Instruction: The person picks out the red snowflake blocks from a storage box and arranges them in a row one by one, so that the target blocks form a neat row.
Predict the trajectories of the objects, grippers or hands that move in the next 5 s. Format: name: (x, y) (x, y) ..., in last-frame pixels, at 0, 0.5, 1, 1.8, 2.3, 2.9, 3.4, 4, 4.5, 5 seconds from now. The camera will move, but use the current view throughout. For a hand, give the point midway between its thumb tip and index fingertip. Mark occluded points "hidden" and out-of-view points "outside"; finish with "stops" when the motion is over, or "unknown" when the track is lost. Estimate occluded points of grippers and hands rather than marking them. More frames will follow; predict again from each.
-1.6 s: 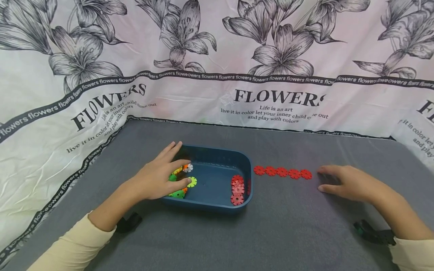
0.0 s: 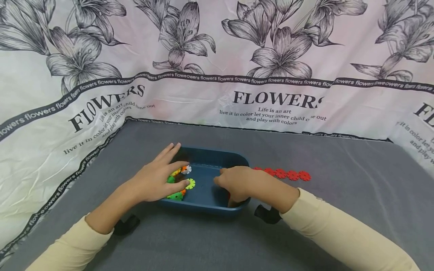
red snowflake block: hidden hidden (231, 191) (233, 179) (234, 175) (244, 174) (263, 172) (292, 174) (315, 174) (320, 178)
left hand: (192, 173) (192, 173) (193, 173) (192, 171) (185, 168) (190, 169) stops
right hand: (226, 195) (230, 197) (234, 191) (235, 178) (237, 173) (248, 172) (267, 170) (295, 172) (316, 170) (319, 175)

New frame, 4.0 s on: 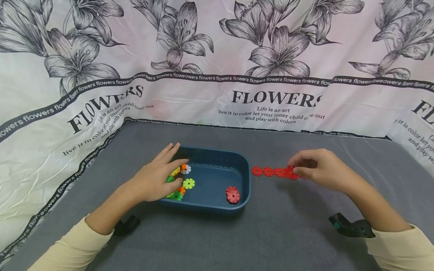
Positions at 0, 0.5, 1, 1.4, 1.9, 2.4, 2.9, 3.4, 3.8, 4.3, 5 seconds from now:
red snowflake block: (291, 172) (314, 172) (319, 176) (316, 175) stops
red snowflake block: (233, 194) (233, 194) (233, 194) (233, 194) (233, 194) (233, 194) (233, 194) (233, 194) (226, 190) (222, 179) (219, 176)
right hand: (293, 171) (315, 169) (318, 174) (316, 176) (314, 176) (302, 172) (243, 176) (225, 196) (227, 194) (223, 183) (220, 179)

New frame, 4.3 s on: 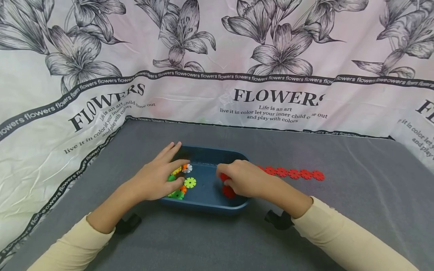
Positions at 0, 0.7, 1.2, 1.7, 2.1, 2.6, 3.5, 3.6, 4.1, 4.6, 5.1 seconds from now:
red snowflake block: (224, 178) (221, 175) (223, 166) (233, 163) (247, 160) (264, 161) (298, 162) (303, 161) (325, 166) (335, 174) (330, 175)
right hand: (225, 181) (223, 177) (226, 164) (238, 160) (252, 157) (269, 158) (303, 159) (308, 158) (328, 162) (336, 171) (328, 175)

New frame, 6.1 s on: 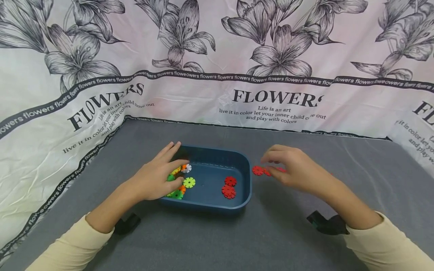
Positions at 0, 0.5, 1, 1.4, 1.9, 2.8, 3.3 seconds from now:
red snowflake block: (231, 181) hidden hidden hidden (231, 173) (240, 168) (259, 167)
right hand: (267, 169) (228, 188) (228, 185) (228, 185) (231, 170) (244, 165) (263, 164)

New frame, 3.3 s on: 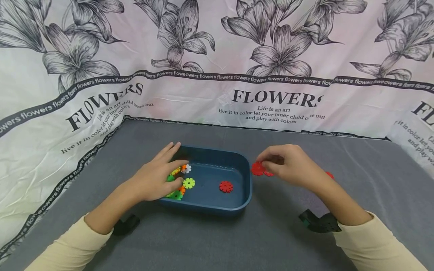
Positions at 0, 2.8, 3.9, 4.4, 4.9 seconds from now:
red snowflake block: (259, 167) (340, 178) stops
right hand: (263, 165) (336, 163) (228, 189) (231, 188) (225, 182)

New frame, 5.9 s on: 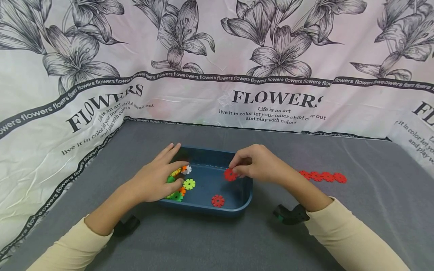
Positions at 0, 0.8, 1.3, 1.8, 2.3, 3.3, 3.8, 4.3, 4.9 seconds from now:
red snowflake block: (231, 175) (256, 168) (270, 168) (288, 167) (314, 169) hidden hidden (353, 179) (353, 179)
right hand: (236, 171) (260, 163) (275, 164) (292, 162) (315, 164) unknown

